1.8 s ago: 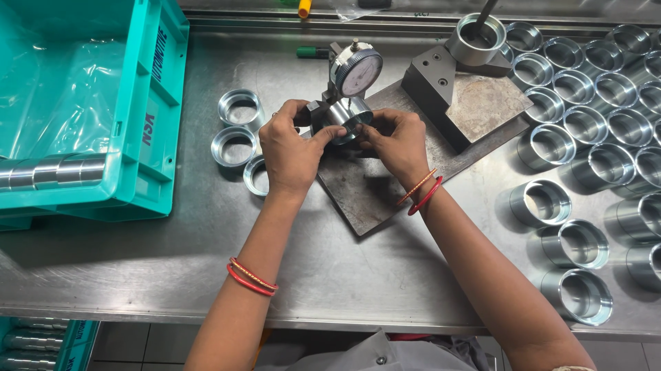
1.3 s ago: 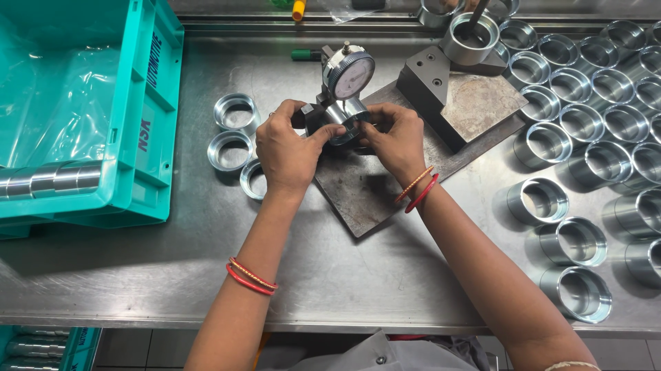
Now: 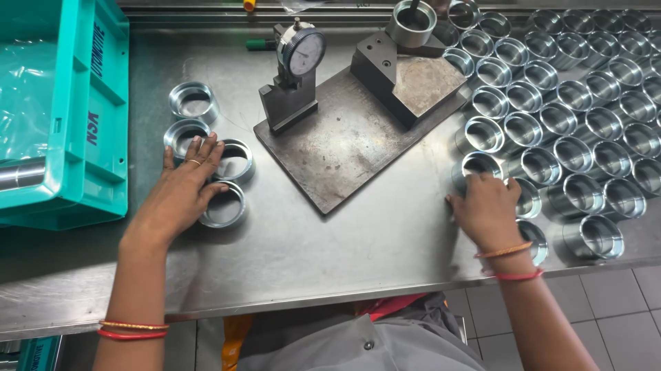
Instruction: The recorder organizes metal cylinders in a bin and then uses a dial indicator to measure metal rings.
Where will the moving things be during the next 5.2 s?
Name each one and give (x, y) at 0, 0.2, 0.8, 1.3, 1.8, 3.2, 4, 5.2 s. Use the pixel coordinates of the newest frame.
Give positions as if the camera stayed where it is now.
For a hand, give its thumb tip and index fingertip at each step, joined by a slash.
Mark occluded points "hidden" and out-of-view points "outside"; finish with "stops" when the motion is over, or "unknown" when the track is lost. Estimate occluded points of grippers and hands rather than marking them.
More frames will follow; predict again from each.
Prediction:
steel ring: (221, 204) (214, 195) (174, 165) stops
steel ring: (479, 172) (447, 192) (271, 110) (271, 93) (279, 88) (249, 228) (241, 189) (213, 165)
steel ring: (529, 243) (529, 243) (529, 243) (529, 243) (529, 243) (529, 243) (421, 222) (296, 95)
steel ring: (231, 162) (228, 156) (228, 156) (228, 156) (228, 156) (228, 156) (239, 152) (219, 117)
left hand: (227, 187)/(221, 142) (216, 175)/(222, 141) (267, 135)/(260, 111) (274, 115)/(244, 85) (288, 100)/(244, 69) (257, 212)/(238, 154) (260, 175)/(256, 149) (288, 107)/(258, 64)
right hand: (453, 198)/(467, 188) (442, 209)/(447, 199) (298, 122)/(291, 99) (299, 103)/(296, 96) (300, 103)/(298, 101) (281, 212)/(288, 207) (427, 242)/(432, 234) (309, 99)/(306, 92)

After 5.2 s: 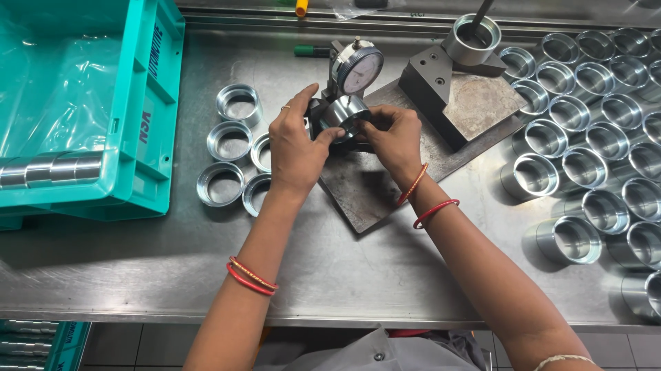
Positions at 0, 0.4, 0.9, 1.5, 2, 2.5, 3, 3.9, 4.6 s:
steel ring: (221, 185) (221, 185) (221, 185) (221, 185) (218, 185) (205, 170) stops
steel ring: (259, 195) (259, 195) (259, 195) (259, 195) (271, 190) (252, 169) stops
steel ring: (346, 116) (348, 114) (352, 111) (294, 249) (287, 226) (269, 203) stops
steel ring: (570, 240) (570, 240) (570, 240) (570, 240) (572, 241) (493, 190) (344, 140) (347, 124) (352, 123)
left hand: (343, 134)/(315, 87) (347, 128)/(319, 86) (353, 128)/(316, 91) (304, 249)/(288, 167) (299, 217)/(278, 155) (347, 189)/(337, 158) (338, 167)/(330, 142) (349, 141)/(316, 116) (358, 138)/(315, 123)
right hand: (361, 122)/(358, 115) (364, 119)/(361, 111) (374, 113)/(371, 100) (308, 242)/(316, 230) (554, 255)/(579, 244) (502, 227)/(503, 212) (366, 143)/(362, 127) (363, 132)/(362, 125) (367, 125)/(365, 112)

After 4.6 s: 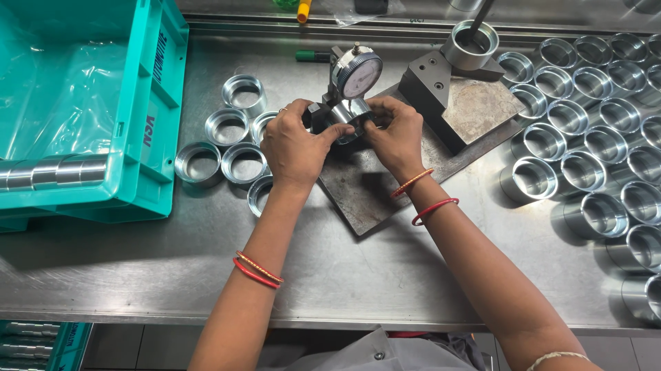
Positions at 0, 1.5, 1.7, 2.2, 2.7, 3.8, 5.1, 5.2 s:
steel ring: (262, 197) hidden (196, 210) stops
steel ring: (350, 117) (251, 214) (246, 214) stops
steel ring: (530, 179) (530, 179) (514, 219) (370, 172) (334, 122) (346, 115) (284, 269) (274, 272)
left hand: (356, 131)/(313, 116) (253, 201)/(246, 158) (260, 186)/(258, 165) (352, 197)/(356, 164) (326, 146)/(312, 124) (352, 128)/(312, 111) (284, 271)/(257, 202) (275, 271)/(252, 205)
right hand: (366, 119)/(364, 106) (509, 217)/(528, 195) (501, 233)/(514, 216) (386, 197)/(380, 164) (350, 125)/(348, 117) (360, 126)/(361, 120) (300, 259)/(306, 251) (315, 249)/(318, 237)

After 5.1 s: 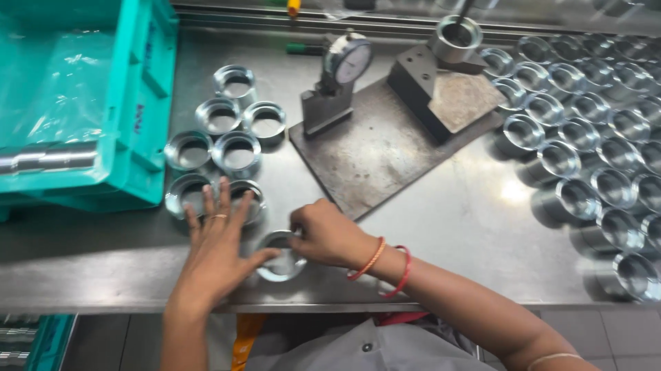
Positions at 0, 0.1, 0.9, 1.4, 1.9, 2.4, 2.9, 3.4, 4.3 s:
steel ring: (279, 256) (270, 259) (251, 268) (239, 251) stops
steel ring: (575, 200) (575, 200) (542, 221) (434, 218) (326, 142) (316, 112) (324, 107) (326, 105) (336, 121)
steel ring: (611, 189) (611, 189) (576, 198) (510, 232) stops
steel ring: (556, 161) (556, 161) (529, 185) (513, 192) stops
steel ring: (618, 229) (618, 229) (603, 238) (558, 231) stops
left hand: (279, 254)/(251, 188) (270, 254)/(246, 190) (266, 241)/(257, 198) (351, 221)/(350, 187) (311, 167)/(314, 147) (303, 136)/(290, 102) (318, 121)/(296, 96) (324, 116)/(295, 102) (299, 178)/(271, 142)
right hand: (295, 241)/(300, 234) (309, 230)/(311, 220) (515, 221)/(535, 196) (442, 237)/(445, 225) (345, 154)/(337, 129) (339, 118)/(335, 110) (339, 119)/(335, 116) (343, 114)/(340, 110) (349, 122)/(346, 116)

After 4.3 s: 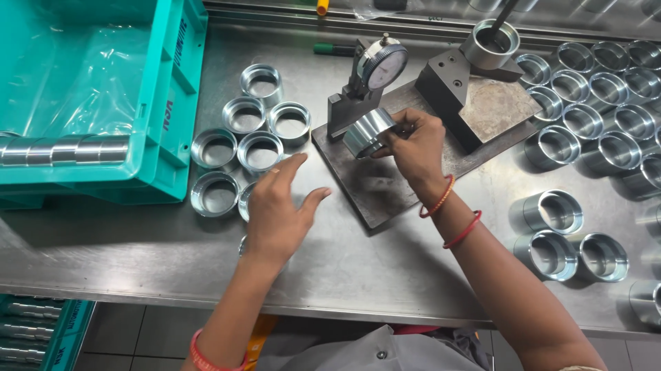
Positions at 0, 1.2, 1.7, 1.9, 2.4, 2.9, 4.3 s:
steel ring: (369, 133) (347, 124) (347, 124) (345, 123) (345, 121) (354, 125) (297, 214)
steel ring: (548, 256) (548, 256) (548, 256) (548, 256) (548, 256) (548, 256) (509, 234)
left hand: (329, 192)/(302, 154) (342, 140)/(321, 103) (346, 136)/(326, 111) (349, 137)/(327, 112) (354, 135)/(327, 111) (356, 142)/(314, 106) (343, 195)/(345, 171)
right hand: (380, 134)/(378, 127) (358, 126)/(357, 126) (360, 127)/(358, 126) (362, 128)/(360, 127) (366, 127)/(364, 125) (378, 125)/(376, 123) (514, 252)/(523, 234)

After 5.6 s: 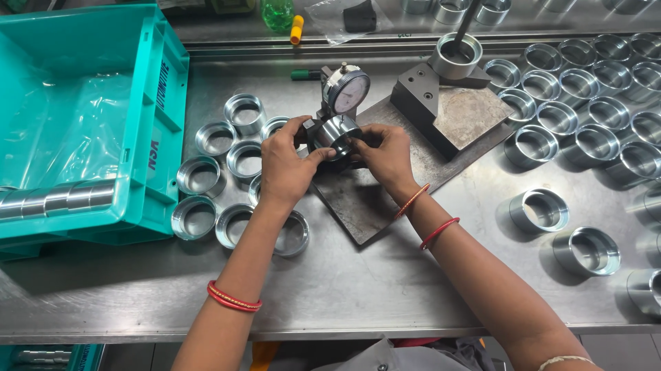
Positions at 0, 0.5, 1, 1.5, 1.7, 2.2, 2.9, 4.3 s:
steel ring: (337, 135) (338, 135) (342, 139) (353, 273) (319, 297) (268, 298) (267, 278) (267, 278)
steel ring: (540, 211) (540, 211) (540, 211) (540, 211) (540, 211) (539, 223) (372, 213) (343, 141)
left hand: (336, 153)/(312, 119) (338, 148)/(313, 130) (342, 151)/(314, 139) (318, 251)/(293, 205) (306, 305)/(294, 233) (253, 285)/(261, 241) (359, 242)/(363, 192) (343, 159)/(320, 122)
right hand: (352, 141)/(350, 136) (351, 141)/(350, 138) (355, 140)/(353, 129) (367, 250)/(365, 244) (335, 282)/(339, 274) (501, 245)/(526, 219) (394, 245)/(374, 193) (358, 148)/(355, 142)

